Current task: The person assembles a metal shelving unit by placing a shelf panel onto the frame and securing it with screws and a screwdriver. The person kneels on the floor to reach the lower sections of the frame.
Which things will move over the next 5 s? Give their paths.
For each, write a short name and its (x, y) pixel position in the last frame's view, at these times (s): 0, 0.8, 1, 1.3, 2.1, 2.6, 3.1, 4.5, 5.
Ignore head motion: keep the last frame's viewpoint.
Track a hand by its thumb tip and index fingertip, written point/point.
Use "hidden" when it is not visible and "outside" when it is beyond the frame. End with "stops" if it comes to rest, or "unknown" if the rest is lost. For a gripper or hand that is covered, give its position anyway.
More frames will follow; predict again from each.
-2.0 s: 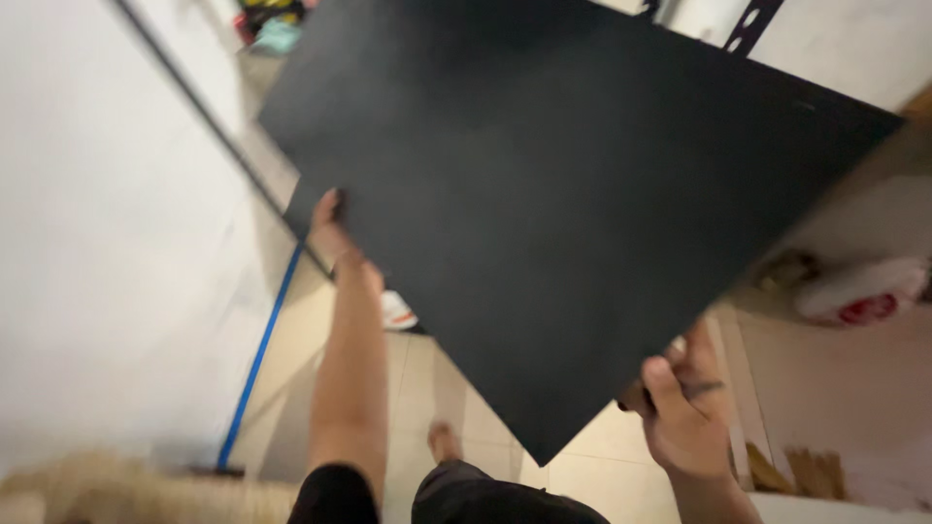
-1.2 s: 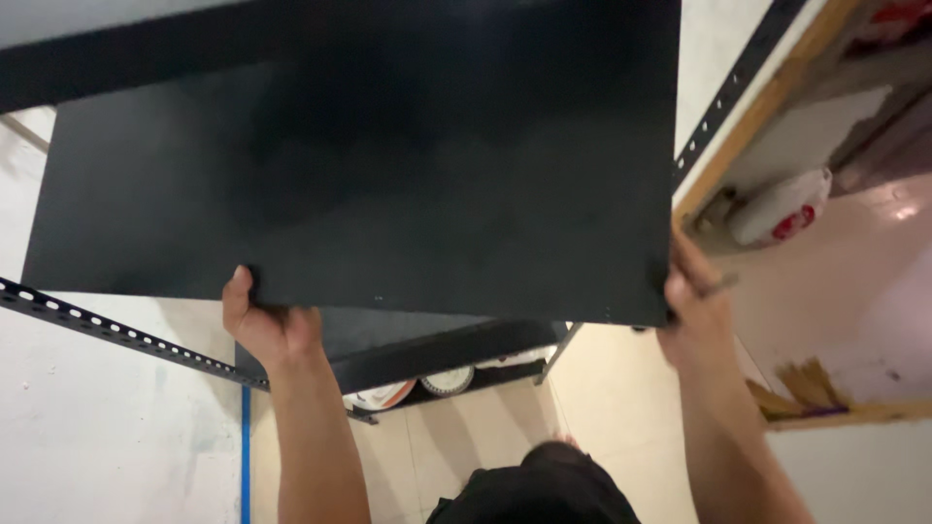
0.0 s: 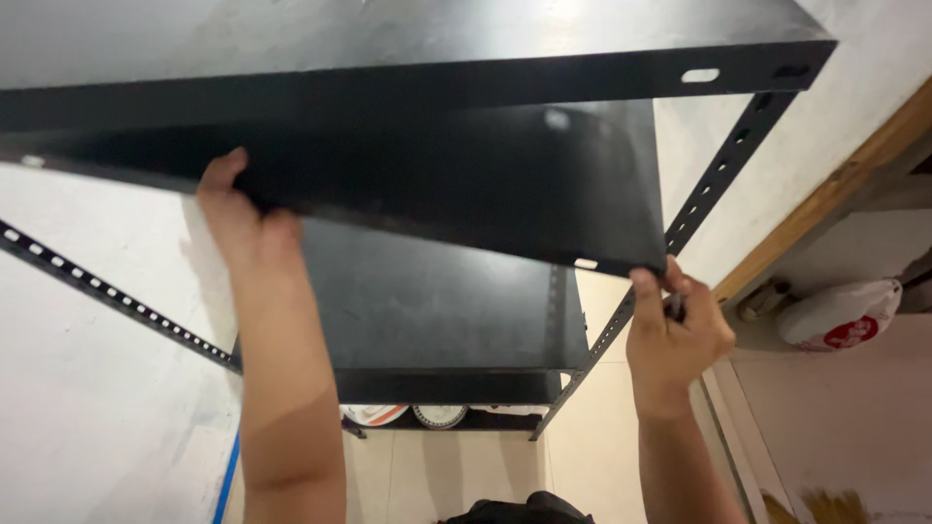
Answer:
black metal shelf panel: (393, 167) (413, 165) (405, 178) (388, 174) (371, 158) (399, 157) (381, 172) (401, 181) (402, 172)
black-handled screwdriver: (676, 306) (669, 176) (663, 185) (655, 193) (644, 187) (658, 125) (634, 122) (641, 137) (669, 122)
left hand: (241, 152)/(233, 124) (242, 170)/(244, 162) (249, 171)/(246, 170) (219, 163)/(217, 162) (215, 147)/(220, 134) (245, 170)/(244, 156) (247, 193)/(242, 187) (251, 212)/(250, 192) (235, 211)/(244, 202)
right hand: (642, 266)/(663, 274) (675, 121)/(636, 133) (653, 124)/(635, 138) (646, 118)/(654, 139) (636, 114)/(633, 133) (644, 108)/(629, 109) (623, 115)/(613, 122) (616, 138)/(606, 143) (641, 127)/(629, 128)

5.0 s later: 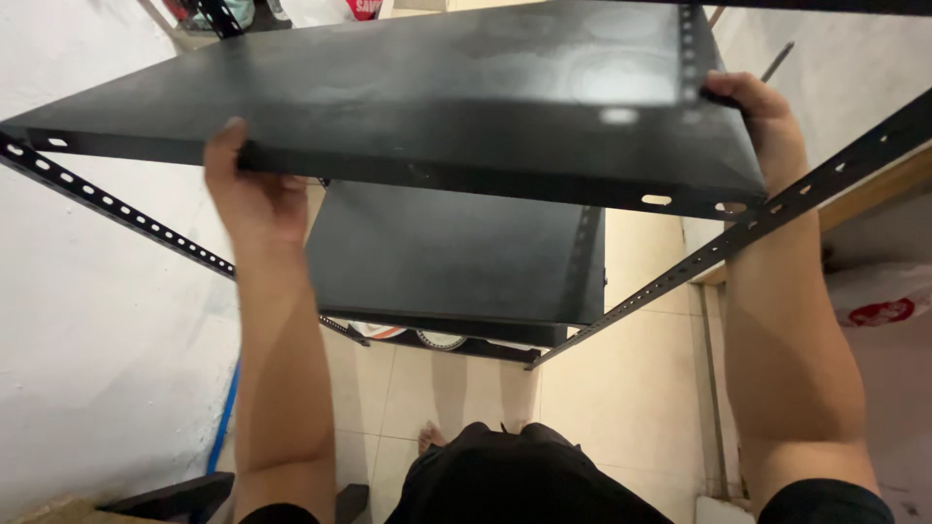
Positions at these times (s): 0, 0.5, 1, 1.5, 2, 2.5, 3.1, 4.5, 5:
black metal shelf panel: (430, 105) (454, 140) (442, 131) (432, 137) (409, 109) (435, 108) (436, 143) (411, 170) (405, 150)
black-handled screwdriver: (765, 80) (720, 151) (691, 197) (709, 216) (746, 181) hidden hidden hidden hidden
left hand: (235, 129)/(246, 119) (279, 164)/(280, 168) (276, 112)/(278, 106) (279, 135)/(277, 134) (225, 110)/(215, 112) (225, 115)/(216, 109) (237, 160)/(235, 150) (185, 162)/(194, 172) (170, 131)/(163, 132)
right hand: (727, 81)/(710, 81) (681, 118)/(666, 123) (695, 129)/(677, 137) (693, 102)/(671, 126) (749, 76)/(723, 95) (710, 49)/(663, 55) (660, 56)/(620, 56) (636, 90)/(628, 94) (640, 127)/(619, 129)

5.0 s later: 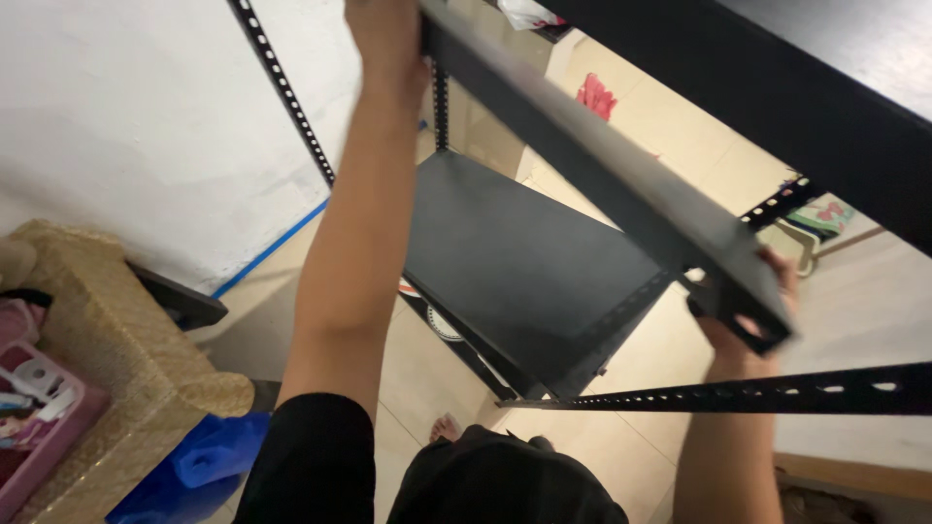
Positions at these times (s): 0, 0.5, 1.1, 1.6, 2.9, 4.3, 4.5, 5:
black metal shelf panel: (561, 131) (557, 224) (501, 255) (487, 265) (489, 222) (550, 202) (496, 218) (519, 159)
black-handled screwdriver: hidden (695, 282) (699, 279) (703, 277) (696, 271) (645, 283) (658, 293) (692, 318)
left hand: outside (397, 175)/(410, 163) (390, 227)/(411, 210) (385, 187)/(402, 172) (385, 169)/(404, 150) (393, 156)/(407, 152) (393, 138)/(404, 136) (423, 61)/(420, 69)
right hand: (780, 251)/(759, 239) (721, 224)/(698, 220) (697, 228)/(681, 220) (732, 218)/(709, 219) (719, 220)/(697, 228) (667, 229)/(657, 237) (690, 239)/(677, 236) (724, 264)/(704, 258)

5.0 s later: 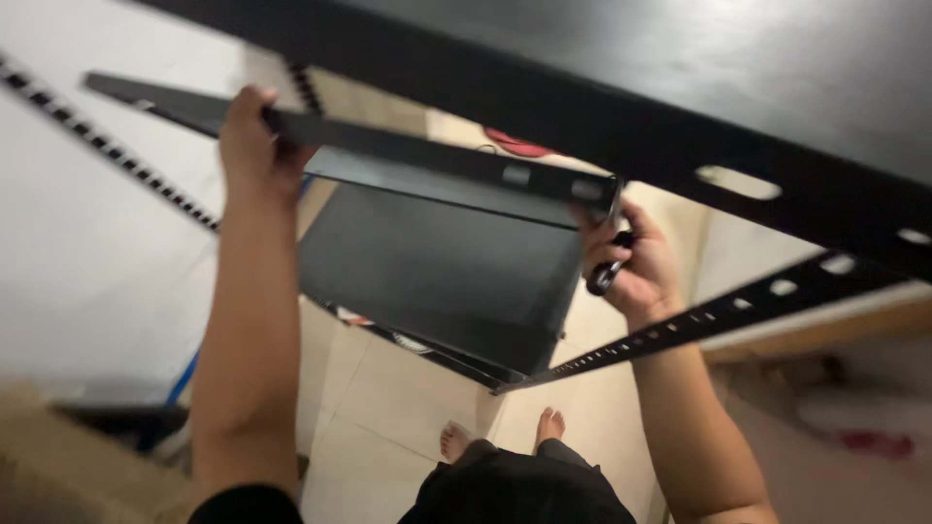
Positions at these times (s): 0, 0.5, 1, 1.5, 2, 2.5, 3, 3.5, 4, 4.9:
black metal shelf panel: (393, 163) (362, 183) (287, 273) (322, 331) (93, 251) (335, 141) hidden outside outside hidden
black-handled screwdriver: (612, 259) (645, 328) (605, 439) (505, 456) (514, 404) (663, 406) outside outside outside outside
left hand: (263, 97)/(265, 106) (182, 86)/(170, 102) (152, 174)/(147, 173) (221, 352)/(228, 308) (40, 511)/(59, 446) outside unknown
right hand: (625, 197)/(603, 198) (644, 265)/(639, 291) (584, 394)/(567, 412) (473, 419)/(477, 438) (495, 425)/(487, 389) (634, 397)/(629, 336) unknown

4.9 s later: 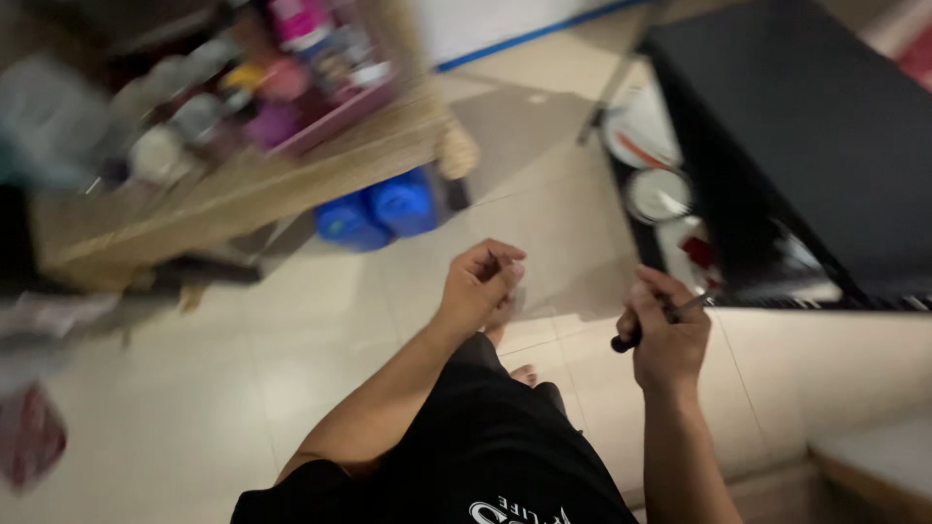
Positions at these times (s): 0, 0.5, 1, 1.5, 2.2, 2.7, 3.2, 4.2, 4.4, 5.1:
black-handled screwdriver: (658, 320) (418, 302) (254, 271) (384, 279) (615, 329) (668, 355) (686, 370) (693, 353) (691, 355) (658, 350)
left hand: (518, 267)/(520, 260) (324, 294)/(328, 282) (160, 318)/(166, 320) (311, 283)/(316, 280) (537, 291)/(546, 281) (664, 271)/(674, 269) (766, 219)/(770, 214) (760, 222)/(768, 215) (729, 225)/(734, 222) (717, 224)/(728, 225)
right hand: (639, 290)/(635, 273) (400, 303)/(394, 275) (244, 275)/(242, 242) (368, 268)/(374, 253) (602, 311)/(599, 306) (661, 334)/(660, 331) (684, 349)/(683, 347) (692, 333)/(688, 329) (690, 335)/(685, 331) (657, 329)/(649, 327)

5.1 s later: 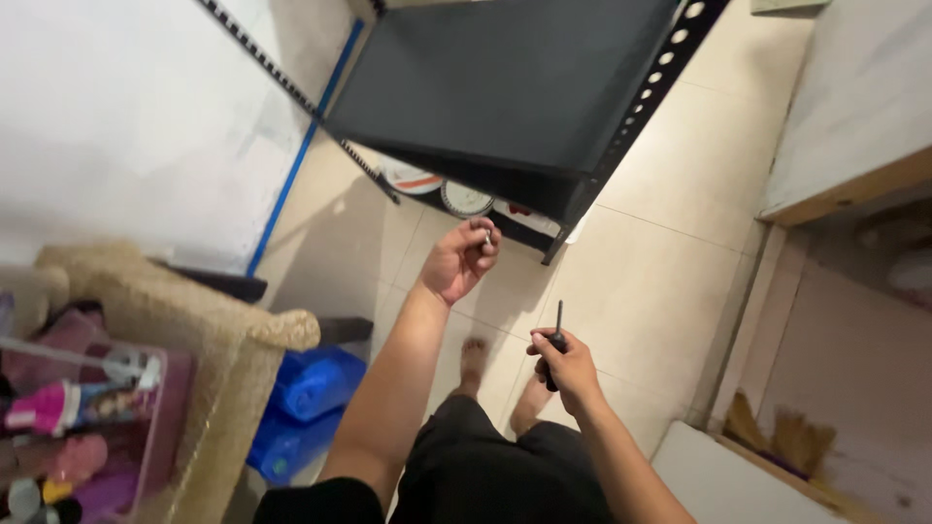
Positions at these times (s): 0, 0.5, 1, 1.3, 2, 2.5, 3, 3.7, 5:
black-handled screwdriver: (555, 349) (474, 378) (351, 458) (363, 453) (530, 376) (714, 317) (850, 204) (867, 115) (840, 59)
small silver screw: (486, 239) (380, 404) hidden hidden hidden hidden hidden hidden hidden
left hand: (478, 236)/(485, 229) (373, 392)/(381, 392) (284, 463)/(291, 459) (284, 477)/(282, 449) (487, 351)/(496, 349) (643, 254)/(636, 245) (617, 139)/(596, 144) (617, 131)/(610, 133) (799, 58)/(803, 68)
right hand: (536, 337)/(533, 336) (453, 374)/(452, 370) (330, 462)/(335, 455) (346, 463)/(353, 462) (509, 362)/(508, 355) (694, 296)/(686, 293) (819, 195)/(806, 199) (839, 129)/(826, 133) (817, 49)/(811, 53)

